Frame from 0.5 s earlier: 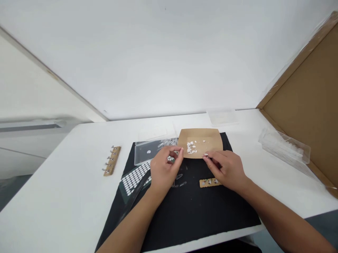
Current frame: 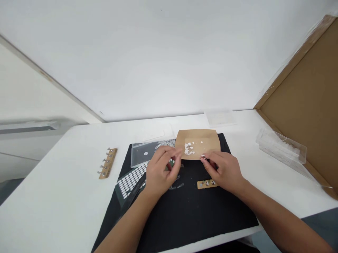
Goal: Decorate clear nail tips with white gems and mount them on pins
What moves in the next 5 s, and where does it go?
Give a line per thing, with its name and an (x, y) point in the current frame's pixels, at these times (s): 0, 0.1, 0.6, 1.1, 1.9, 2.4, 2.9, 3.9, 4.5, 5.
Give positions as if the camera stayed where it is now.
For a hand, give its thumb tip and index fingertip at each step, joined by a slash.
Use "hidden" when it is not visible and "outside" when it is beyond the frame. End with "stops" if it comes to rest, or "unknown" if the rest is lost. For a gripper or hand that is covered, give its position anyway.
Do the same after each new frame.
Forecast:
metal nail-tip pin: (204, 157) (205, 156) (199, 169) (198, 171) (201, 184) (201, 184) (201, 183) (201, 185) (201, 185) hidden
metal nail-tip pin: (207, 183) (207, 183) (207, 183) (207, 183) (207, 183) (207, 183) (207, 183) (208, 183) (208, 177) (204, 175)
wooden pin holder strip: (212, 183) (212, 183) (212, 183) (212, 183) (212, 183) (212, 181) (212, 181) (210, 182) (210, 183) (202, 186)
left hand: (180, 157)/(184, 152) (186, 164)/(189, 158) (198, 174)/(198, 164) (197, 174)/(199, 170) (201, 184)/(203, 184) (199, 185)/(202, 183) (201, 184)/(200, 187) (201, 188)/(201, 186) (202, 189)/(199, 182) (198, 180)/(206, 174)
right hand: (204, 159)/(203, 160) (205, 158)/(203, 158) (198, 168)/(197, 167) (199, 169)/(197, 169) (212, 166)/(213, 162) (210, 192)/(206, 180) (211, 187)/(210, 183) (209, 183)/(212, 185) (206, 180)/(207, 182) (203, 176)/(204, 180)

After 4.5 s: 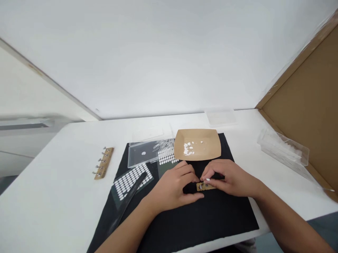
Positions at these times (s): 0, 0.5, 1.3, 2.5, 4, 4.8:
metal nail-tip pin: (208, 180) (203, 178) (202, 185) (204, 186) (194, 178) (196, 179)
wooden pin holder strip: (210, 186) (201, 192) stops
left hand: (201, 192)/(198, 184) (197, 183)/(205, 177) (198, 186)/(202, 185) (198, 188)/(202, 186) (190, 178)/(192, 183) (195, 181)/(196, 179)
right hand: (206, 183)/(207, 184) (203, 179)/(204, 183) (202, 194)/(202, 190) (203, 190)/(205, 191) (199, 177)/(201, 178) (197, 180)/(201, 179)

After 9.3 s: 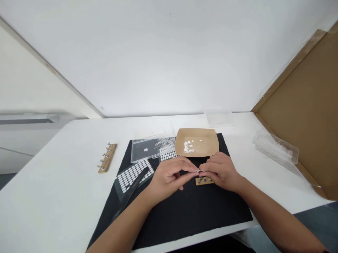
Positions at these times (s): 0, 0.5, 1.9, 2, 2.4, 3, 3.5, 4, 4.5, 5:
metal nail-tip pin: (200, 171) (199, 174) (196, 172) (197, 172) (200, 165) (205, 160) (200, 177) (201, 179) (203, 180) (205, 179)
left hand: (195, 174)/(199, 172) (191, 176)/(195, 176) (191, 171)/(193, 176) (191, 170)/(193, 176) (185, 165)/(188, 168) (182, 152)/(186, 150) (200, 185)/(202, 172) (200, 180)/(203, 178) (201, 180)/(205, 178) (204, 179)/(208, 178)
right hand: (199, 174)/(200, 172) (199, 177)/(200, 174) (197, 175)/(197, 178) (197, 176)/(199, 180) (201, 169)/(202, 171) (205, 163)/(205, 166) (199, 180)/(201, 177) (197, 190)/(200, 175) (207, 192)/(206, 172) (210, 191)/(207, 176)

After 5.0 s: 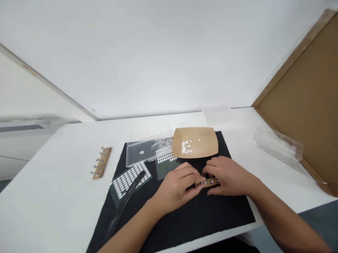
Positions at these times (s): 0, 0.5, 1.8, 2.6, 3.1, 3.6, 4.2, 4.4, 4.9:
metal nail-tip pin: (211, 181) (211, 181) (211, 181) (212, 183) (211, 182) (211, 180) (201, 175) (200, 174) (198, 171)
left hand: (202, 183)/(206, 182) (205, 186)/(209, 184) (204, 186)/(206, 186) (205, 187)/(207, 180) (205, 186)/(206, 184) (204, 187)/(205, 182) (200, 178)/(204, 174) (198, 176)/(201, 174) (196, 173)/(198, 172)
right hand: (209, 193)/(207, 178) (207, 193)/(210, 183) (207, 192)/(209, 182) (212, 187)/(216, 184) (216, 184)/(215, 184) (215, 182)/(215, 182) (203, 179)/(204, 178) (202, 179)/(203, 176) (201, 172)/(199, 171)

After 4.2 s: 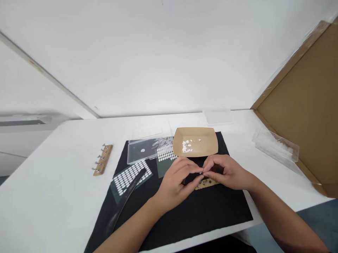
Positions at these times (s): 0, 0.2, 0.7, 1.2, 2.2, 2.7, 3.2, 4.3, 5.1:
left hand: (201, 175)/(205, 172) (199, 173)/(202, 172) (198, 170)/(199, 169) (199, 171)/(200, 172) (195, 171)/(200, 169) (195, 170)/(198, 171) (195, 172)/(198, 173) (197, 175)/(198, 173) (197, 172)/(199, 170)
right hand: (204, 176)/(205, 176) (203, 176)/(204, 173) (202, 170)/(200, 169) (204, 169)/(201, 171) (202, 170)/(203, 171) (201, 171)/(203, 174) (200, 172)/(200, 178) (199, 171)/(200, 180) (201, 169)/(201, 174)

